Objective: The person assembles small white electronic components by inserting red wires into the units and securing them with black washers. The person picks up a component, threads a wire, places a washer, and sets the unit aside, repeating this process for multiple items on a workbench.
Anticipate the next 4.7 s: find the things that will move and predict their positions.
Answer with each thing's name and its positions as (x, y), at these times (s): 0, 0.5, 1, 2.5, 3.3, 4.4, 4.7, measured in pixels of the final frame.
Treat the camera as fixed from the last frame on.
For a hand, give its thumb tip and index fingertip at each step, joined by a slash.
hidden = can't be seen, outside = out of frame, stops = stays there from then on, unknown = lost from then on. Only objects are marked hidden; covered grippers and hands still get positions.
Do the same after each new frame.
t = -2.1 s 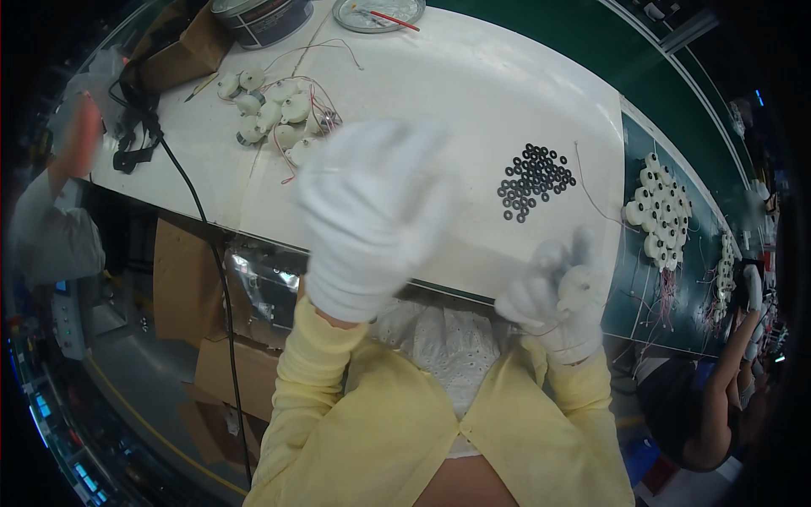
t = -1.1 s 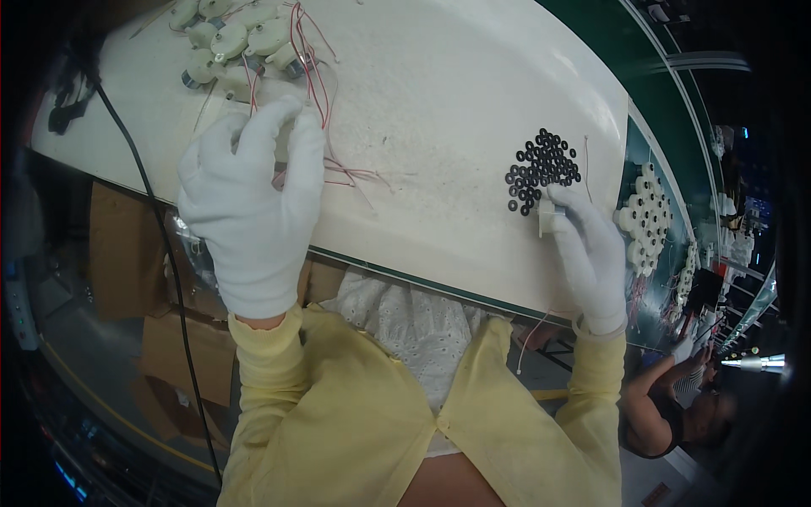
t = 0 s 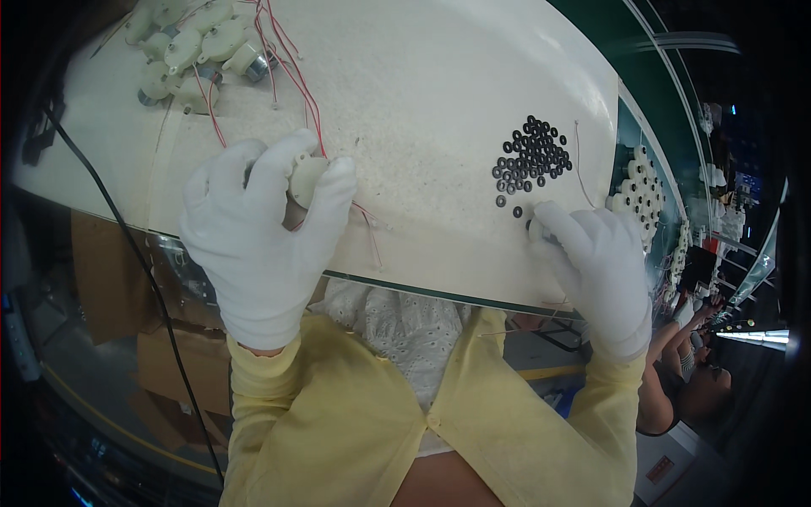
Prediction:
white geared motor with red wires: (540, 234) (538, 234) (564, 250) hidden hidden hidden hidden
white geared motor with red wires: (308, 181) (299, 175) (278, 167) (444, 334) hidden (553, 226) (534, 211)
white geared motor with red wires: hidden hidden hidden hidden (221, 29) (305, 97) (353, 170)
small black washer: (528, 226) (527, 224) (569, 245) hidden hidden hidden hidden
left hand: (319, 171)/(304, 138) (327, 162)/(298, 135) (306, 153)/(284, 126) (470, 351)/(466, 356) (261, 29)/(251, 10) (320, 82)/(320, 48) (361, 156)/(359, 120)
right hand: (543, 243)/(547, 220) (537, 239)/(545, 216) (544, 265)/(575, 234) (482, 348)/(395, 304) (614, 428)/(592, 417) (554, 233)/(553, 197) (531, 227)/(536, 188)

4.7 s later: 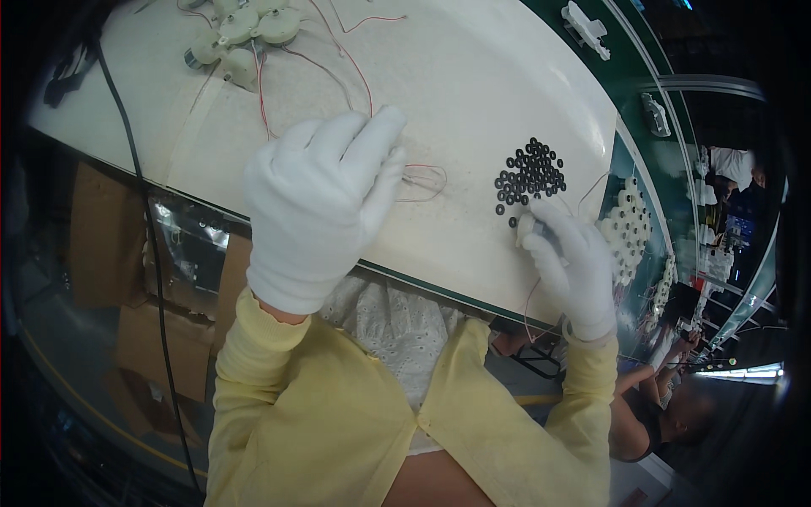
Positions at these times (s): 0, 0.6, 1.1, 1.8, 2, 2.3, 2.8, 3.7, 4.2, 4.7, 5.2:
white geared motor with red wires: (530, 228) (523, 237) (527, 262) (539, 241) (540, 226) (524, 234) (627, 320) (635, 245) (637, 239) (640, 242) hidden
white geared motor with red wires: (374, 165) (371, 173) (368, 173) (353, 166) (352, 159) (350, 152) (335, 154) (306, 146) (304, 145) (304, 145) (369, 172)
small black washer: (513, 222) (509, 226) (518, 253) (538, 233) (533, 215) (517, 227) (625, 319) hidden hidden (645, 240) hidden
left hand: (383, 154)/(387, 119) (382, 153)/(388, 119) (384, 158)/(392, 119) (377, 148)/(388, 115) (368, 147)/(383, 109) (364, 142)/(377, 106) (350, 142)/(361, 107) (323, 136)/(333, 100) (322, 134)/(332, 98) (322, 137)/(332, 99) (370, 156)/(401, 120)
right hand: (526, 243)/(533, 206) (516, 249)/(522, 212) (521, 273)/(528, 253) (588, 268)/(589, 248) (566, 261)/(587, 230) (521, 250)/(541, 226) (614, 330)/(629, 295) (639, 243)/(633, 231) (639, 235)/(641, 222) (685, 264)/(685, 256) (644, 243)/(645, 214)

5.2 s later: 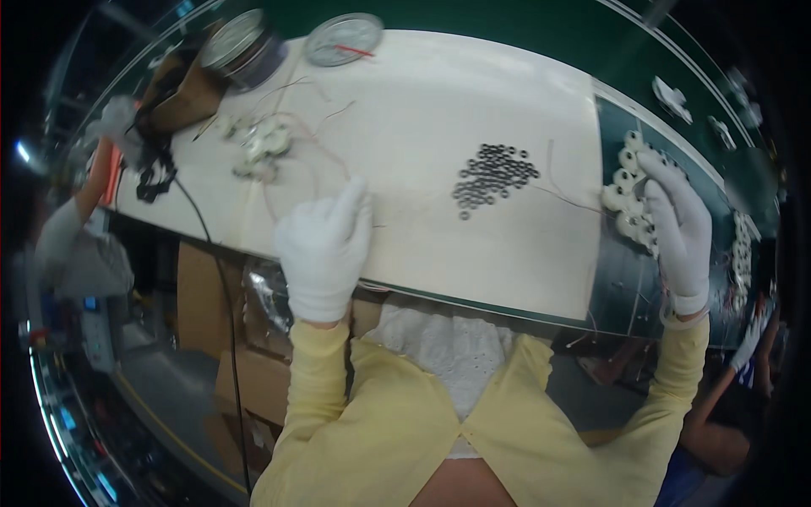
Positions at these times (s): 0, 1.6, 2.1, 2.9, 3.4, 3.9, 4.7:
white geared motor with red wires: (351, 218) (496, 322) (535, 247) (552, 239) (526, 248) (509, 222) (499, 249)
white geared motor with red wires: hidden hidden hidden (326, 175) (353, 214) (304, 284) (336, 281)
left hand: (353, 207)/(356, 178) (283, 116)/(281, 104) (299, 148)/(290, 147) (333, 175)/(324, 153) (356, 218)/(346, 193) (327, 279)/(324, 254) (351, 275)/(345, 253)
right hand: (651, 188)/(639, 157) (465, 270)/(470, 321) (519, 247)/(522, 259) (546, 268)/(542, 218) (539, 233)/(524, 231) (516, 209)/(512, 207) (488, 263)/(507, 238)

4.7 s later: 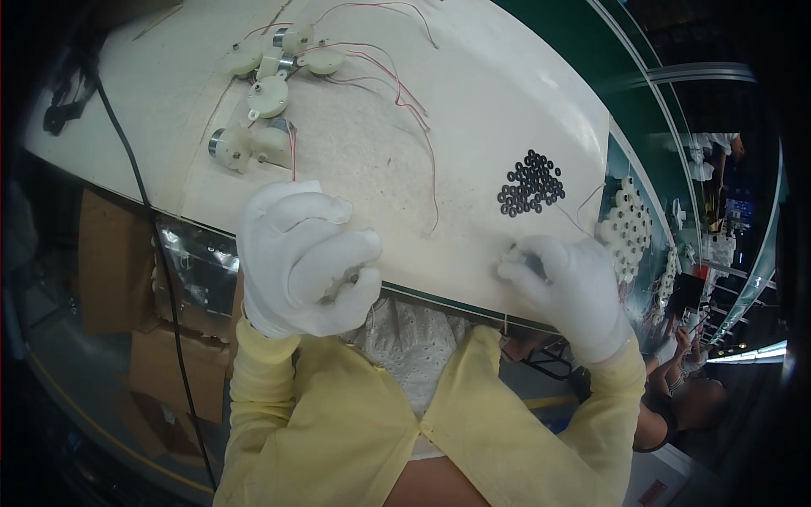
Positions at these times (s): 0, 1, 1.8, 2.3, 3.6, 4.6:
white geared motor with red wires: (521, 262) (532, 236) (537, 242) (547, 261) (636, 258) hidden
white geared motor with red wires: (342, 281) (349, 281) (352, 278) (336, 277) (293, 245) (550, 266)
small black washer: hidden (521, 230) (526, 236) (557, 257) hidden hidden
left hand: (357, 270)/(370, 248) (355, 270)/(365, 243) (360, 264)/(369, 243) (350, 262)/(357, 241) (294, 226)/(294, 207) (292, 19)/(281, 11)
right hand: (500, 270)/(526, 251) (533, 248)/(534, 220) (540, 253)/(537, 231) (547, 308)/(551, 279) (632, 262)/(644, 242) (541, 280)/(532, 248)

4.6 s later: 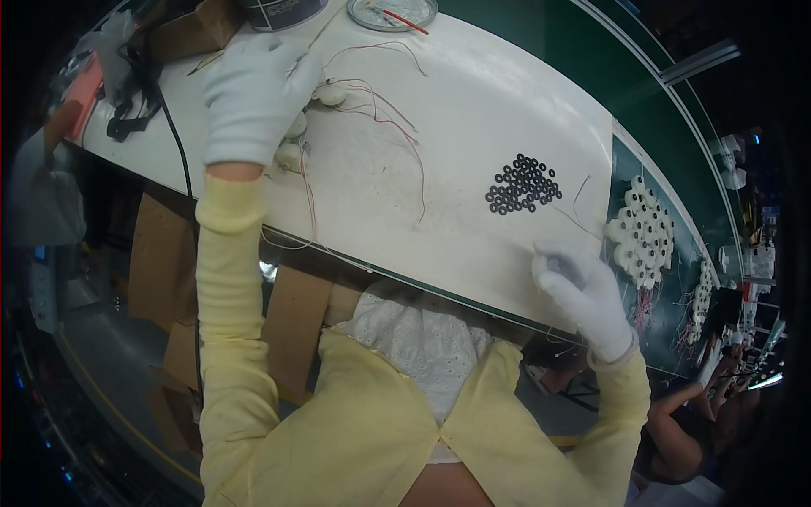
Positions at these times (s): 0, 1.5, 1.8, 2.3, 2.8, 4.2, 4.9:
white geared motor with red wires: (550, 265) (552, 245) (550, 248) (558, 254) (569, 275) (652, 292) hidden
white geared motor with red wires: (328, 93) (407, 220) (409, 217) (399, 211) (380, 199) (368, 199) (599, 360)
small black washer: hidden (542, 243) (540, 236) (565, 243) (576, 270) hidden hidden
left hand: (308, 64)/(301, 58) (415, 220)/(418, 186) (419, 213)/(420, 180) (410, 211)/(414, 177) (396, 202)/(400, 172) (384, 200)/(389, 174) (577, 372)/(597, 384)
right hand: (539, 277)/(533, 248) (553, 260)/(552, 236) (550, 263)/(550, 243) (566, 318)/(560, 295) (562, 286)/(579, 262) (662, 272)/(651, 279) (652, 360)/(598, 309)

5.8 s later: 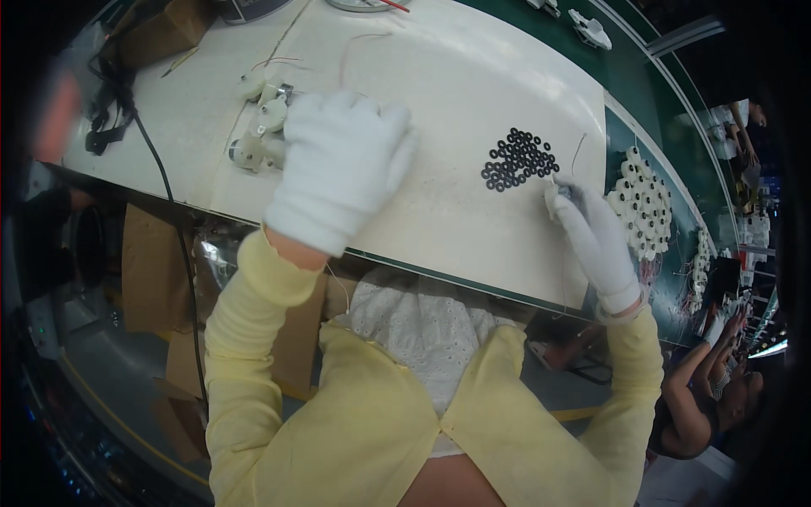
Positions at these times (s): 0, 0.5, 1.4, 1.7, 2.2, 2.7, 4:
white geared motor with red wires: (558, 200) (548, 185) (538, 215) (539, 228) (548, 263) (660, 269) hidden
white geared motor with red wires: (380, 142) (416, 201) (412, 199) (417, 198) (408, 200) (375, 195) hidden
small black washer: hidden hidden hidden (529, 219) (557, 259) (667, 272) hidden
left hand: (403, 132)/(390, 124) (412, 207)/(422, 163) (411, 204)/(421, 143) (423, 199)/(422, 142) (419, 195)/(418, 143) (387, 189)/(394, 139) (577, 347)/(582, 311)
right hand: (557, 204)/(553, 181) (548, 190)/(546, 165) (544, 232)/(540, 209) (547, 244)/(535, 221) (561, 299)/(571, 251) (644, 277)/(660, 254) (445, 353)/(496, 285)

